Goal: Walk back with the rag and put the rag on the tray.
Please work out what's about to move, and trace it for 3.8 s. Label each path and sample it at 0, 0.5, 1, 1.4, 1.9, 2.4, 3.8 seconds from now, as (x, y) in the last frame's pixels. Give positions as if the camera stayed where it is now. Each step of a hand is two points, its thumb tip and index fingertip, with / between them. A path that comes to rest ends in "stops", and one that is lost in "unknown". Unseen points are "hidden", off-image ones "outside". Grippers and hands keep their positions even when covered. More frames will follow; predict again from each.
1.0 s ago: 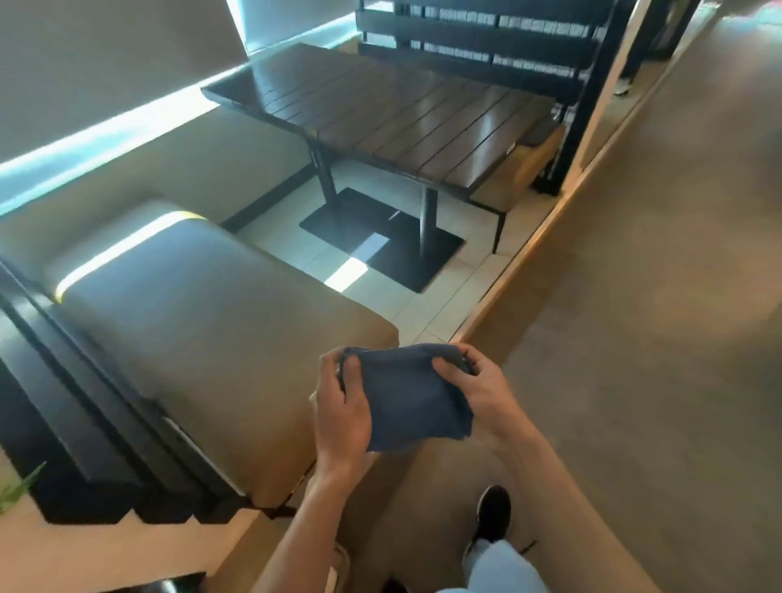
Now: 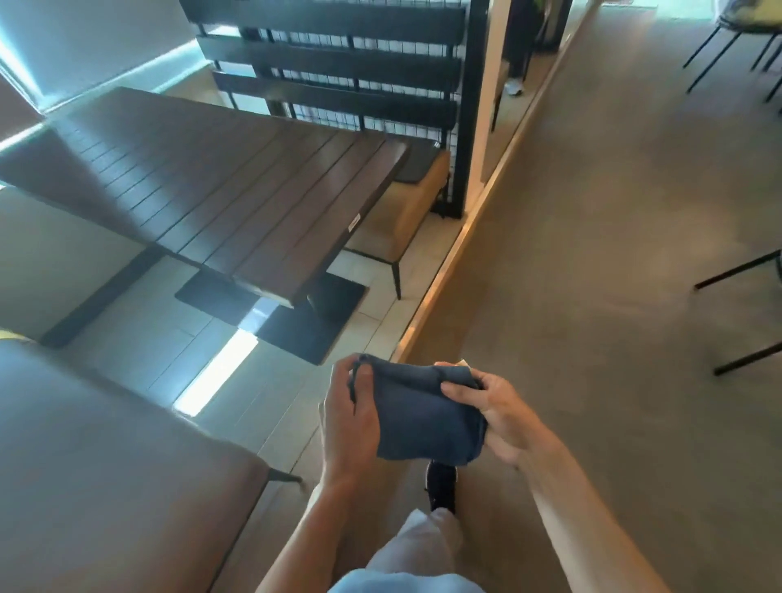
blue folded rag: (420, 411) (484, 244) (515, 141) (506, 110) (467, 88) (437, 88) (408, 156)
left hand: (363, 366)/(366, 352) (445, 210)/(450, 203) (478, 123)/(480, 118) (475, 97)/(476, 94) (440, 82)/(441, 85) (415, 88)/(416, 90) (388, 156)/(383, 162)
right hand: (440, 390)/(433, 375) (497, 232)/(492, 237) (528, 126)/(522, 134) (514, 94)/(509, 105) (470, 76)/(468, 82) (434, 81)/(434, 84) (400, 144)/(397, 147)

